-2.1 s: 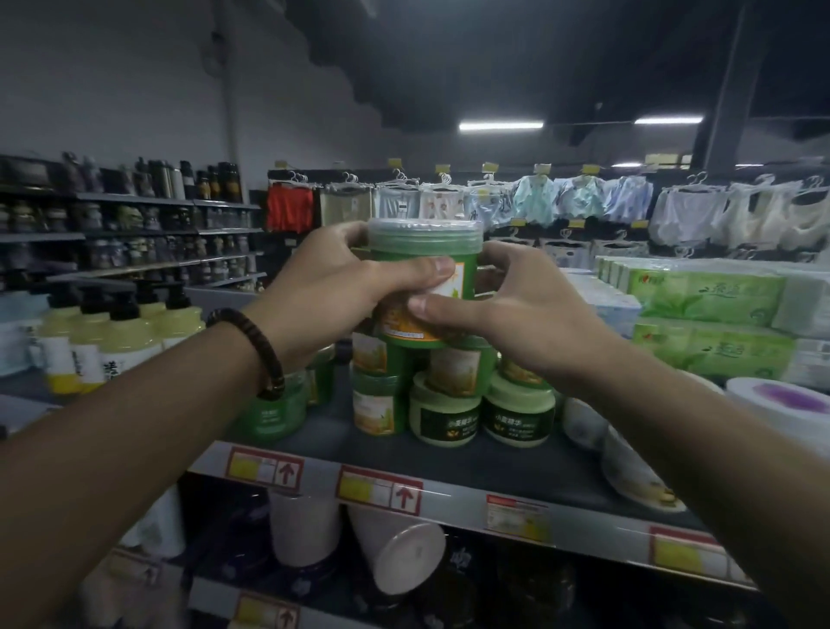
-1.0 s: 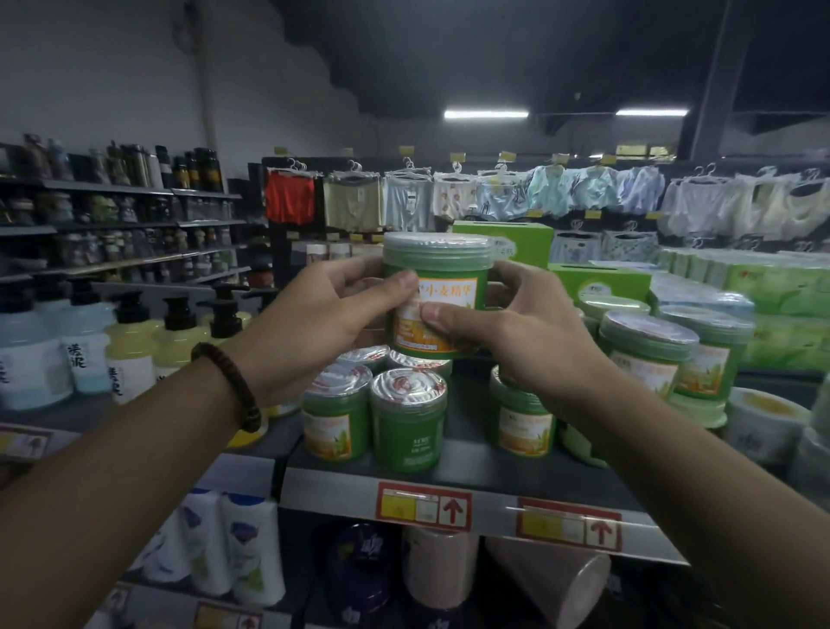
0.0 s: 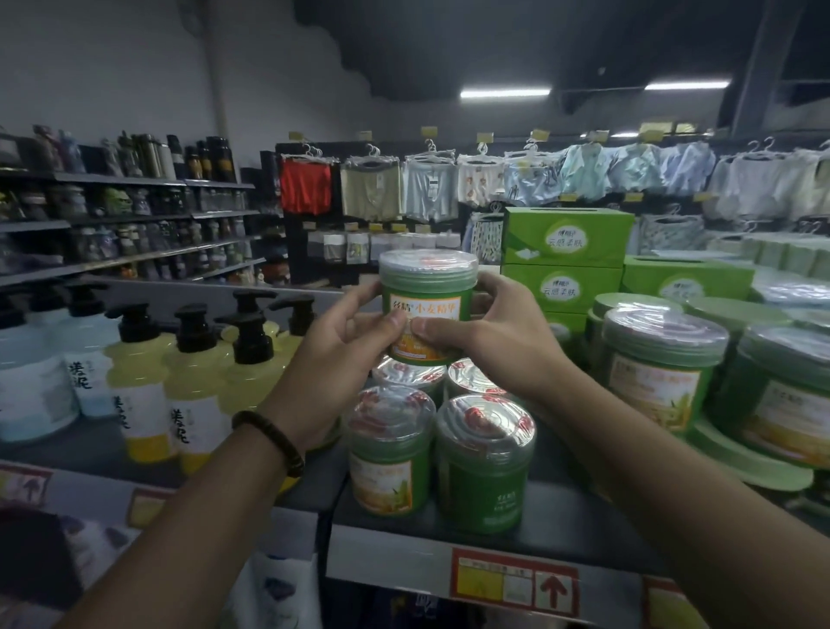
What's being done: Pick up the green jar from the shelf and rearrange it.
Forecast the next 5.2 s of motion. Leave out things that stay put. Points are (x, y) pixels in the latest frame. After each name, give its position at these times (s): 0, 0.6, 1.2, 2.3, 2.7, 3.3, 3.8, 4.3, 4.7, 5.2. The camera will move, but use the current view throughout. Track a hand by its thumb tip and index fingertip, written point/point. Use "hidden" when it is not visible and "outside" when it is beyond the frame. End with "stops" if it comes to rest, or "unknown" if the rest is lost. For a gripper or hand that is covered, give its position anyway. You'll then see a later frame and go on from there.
green jar with orange label and clear lid: (428, 306) (412, 323) (408, 335) (409, 334) (410, 332) (409, 332) (407, 333) (416, 334) stops
left hand: (399, 317)/(394, 280) (388, 325)/(382, 292) (386, 339)/(389, 307) (384, 352)/(391, 315) (383, 350)/(389, 313) (385, 353)/(391, 319) (392, 335)/(362, 285) (475, 342)/(476, 286) (589, 384)/(578, 311) (648, 381)/(607, 293)
right hand: (414, 333)/(439, 294) (398, 342)/(423, 306) (395, 353)/(414, 316) (417, 371)/(421, 328) (415, 369)/(420, 324) (412, 364)/(421, 324) (434, 323)/(453, 292) (518, 314)/(525, 285) (645, 330)/(654, 303) (726, 371)/(755, 332)

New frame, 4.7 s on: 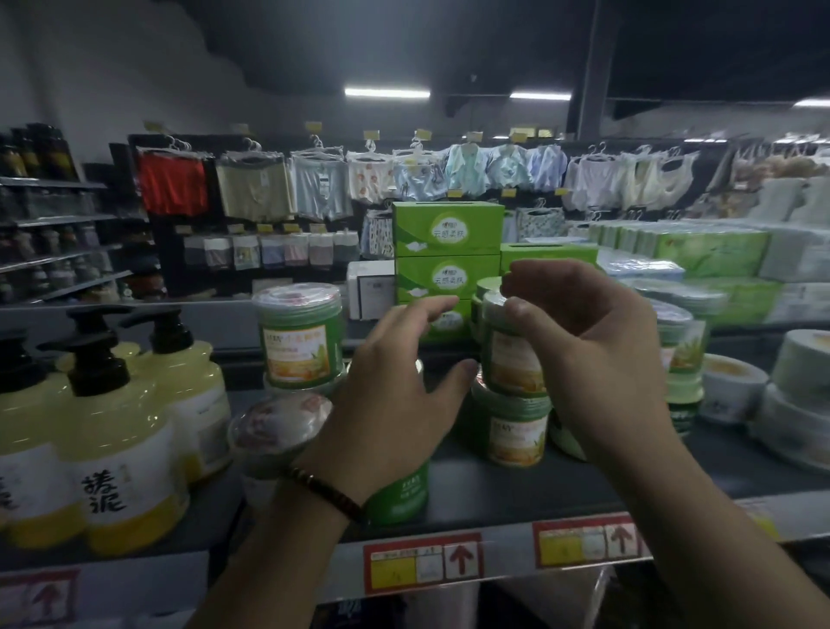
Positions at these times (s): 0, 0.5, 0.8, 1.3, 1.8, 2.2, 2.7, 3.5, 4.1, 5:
green jar with orange label and clear lid: (514, 348) (514, 348) (514, 348) (528, 341) (527, 330) (503, 313) (443, 306) (386, 320) (385, 326) (383, 329)
left hand: (472, 361)/(457, 294) (520, 351)/(481, 276) (495, 360)/(489, 275) (503, 373)/(502, 294) (495, 380)/(486, 288) (492, 356)/(462, 279) (434, 350)/(409, 270) (372, 367)/(338, 283) (370, 371)/(345, 291) (370, 368)/(361, 308)
right hand: (512, 306)/(516, 281) (576, 334)/(593, 299) (544, 350)/(571, 309) (530, 354)/(558, 316) (529, 355)/(546, 312) (501, 343)/(520, 297) (445, 334)/(465, 289) (391, 344)/(408, 300) (390, 349)/(403, 305) (398, 348)/(402, 311)

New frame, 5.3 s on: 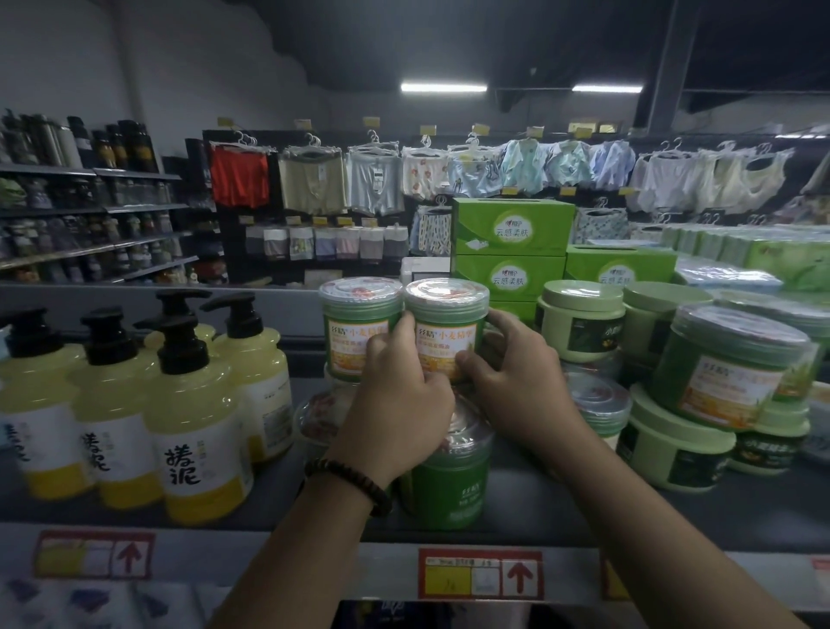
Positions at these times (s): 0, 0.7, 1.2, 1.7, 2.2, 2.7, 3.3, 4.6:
green jar with orange label and clear lid: (597, 411) (597, 411) (597, 411) (597, 411) (607, 421) (614, 421) (610, 422) (612, 449)
left hand: (440, 367)/(429, 308) (456, 351)/(416, 304) (491, 353)/(443, 291) (611, 409)/(580, 339) (617, 444)/(544, 358) (627, 444)/(546, 366) (600, 452)/(540, 367) (623, 479)/(541, 384)
right hand: (459, 353)/(469, 308) (469, 345)/(494, 305) (563, 364)/(567, 345) (637, 417)/(645, 392) (630, 449)/(628, 418) (614, 450)/(624, 419) (613, 451)/(628, 408) (631, 515)/(617, 441)

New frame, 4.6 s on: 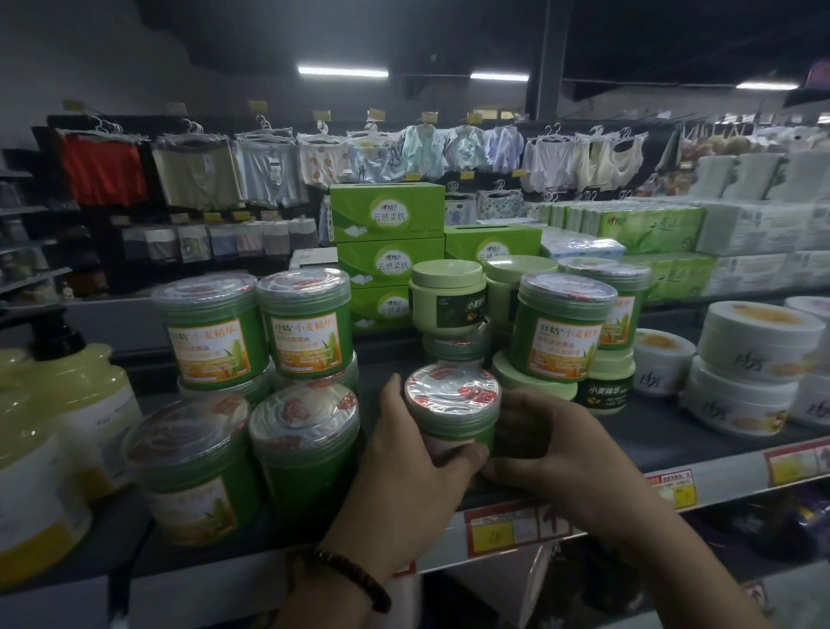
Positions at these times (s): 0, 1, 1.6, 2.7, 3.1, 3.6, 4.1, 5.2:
green jar with orange label and clear lid: (453, 418) (470, 382) (388, 354) (183, 355) (187, 368) (193, 373) (194, 372) (172, 381)
left hand: (479, 442)/(407, 364) (503, 408)/(444, 325) (406, 374)/(344, 306) (142, 370)/(101, 304) (140, 377)/(114, 305) (158, 375)/(128, 318) (182, 379)/(89, 301) (341, 363)/(330, 335)
right hand: (491, 473)/(479, 407) (497, 443)/(493, 371) (409, 424)/(413, 338) (176, 407)/(186, 332) (175, 413)/(174, 352) (167, 410)/(182, 362) (182, 405)/(201, 350) (422, 366)/(421, 359)

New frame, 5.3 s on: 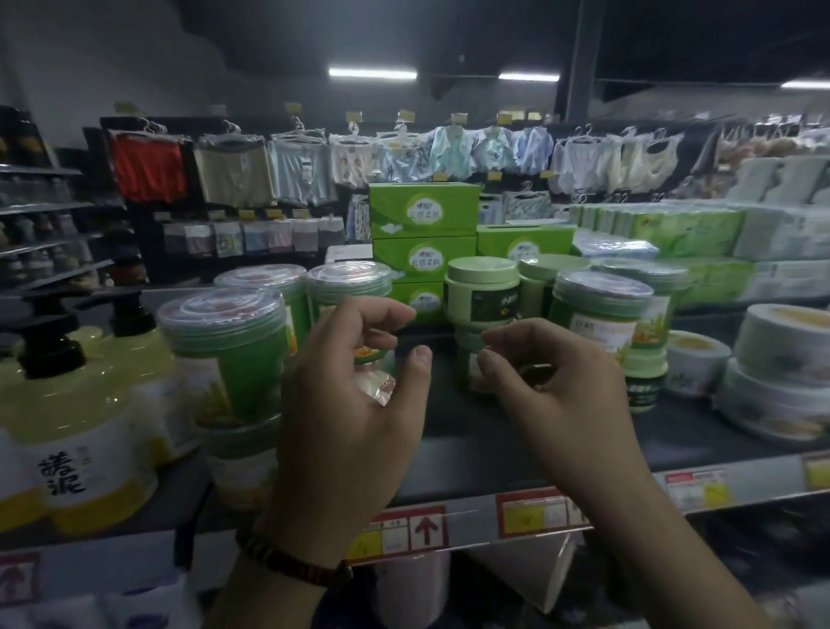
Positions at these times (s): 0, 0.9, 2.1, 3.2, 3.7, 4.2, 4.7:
green jar with orange label and clear lid: (597, 322) (597, 322) (590, 320) (556, 306) (475, 313) (414, 324) (387, 332)
left hand: (422, 350)/(412, 324) (579, 354)/(560, 320) (624, 340)/(562, 290) (577, 331)/(542, 276) (491, 335)/(467, 282) (415, 358)/(408, 295) (379, 360)/(372, 294)
right hand: (486, 355)/(485, 348) (640, 348)/(646, 340) (624, 348)/(614, 315) (590, 333)/(587, 293) (506, 346)/(505, 296) (441, 354)/(424, 301) (402, 361)/(388, 309)

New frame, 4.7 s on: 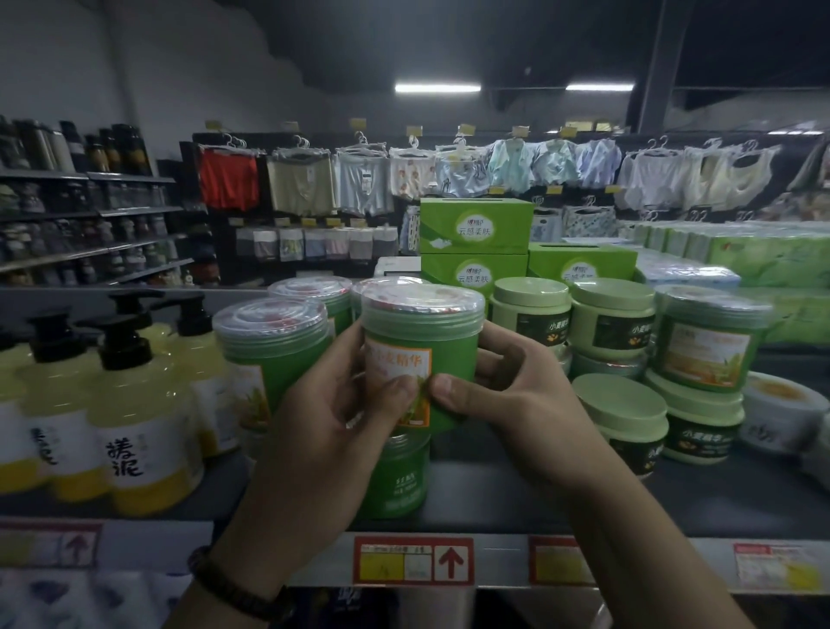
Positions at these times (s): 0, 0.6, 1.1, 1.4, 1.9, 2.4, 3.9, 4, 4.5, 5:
green jar with orange label and clear lid: (421, 355) (398, 347) (379, 362) (381, 366) stops
left hand: (411, 384)/(408, 316) (388, 423)/(345, 338) (374, 445)/(335, 367) (377, 458)/(343, 383) (365, 441)/(341, 380) (362, 443)/(350, 400) (572, 487)/(579, 461) (587, 488)/(587, 457) (603, 474)/(591, 424) (621, 454)/(614, 390)
right hand: (434, 386)/(425, 330) (393, 379)/(410, 316) (374, 387)/(396, 326) (376, 393)/(397, 338) (383, 414)/(407, 338) (412, 451)/(419, 386) (592, 466)/(592, 448) (606, 466)/(608, 450) (681, 476)/(683, 453) (715, 466)/(699, 420)

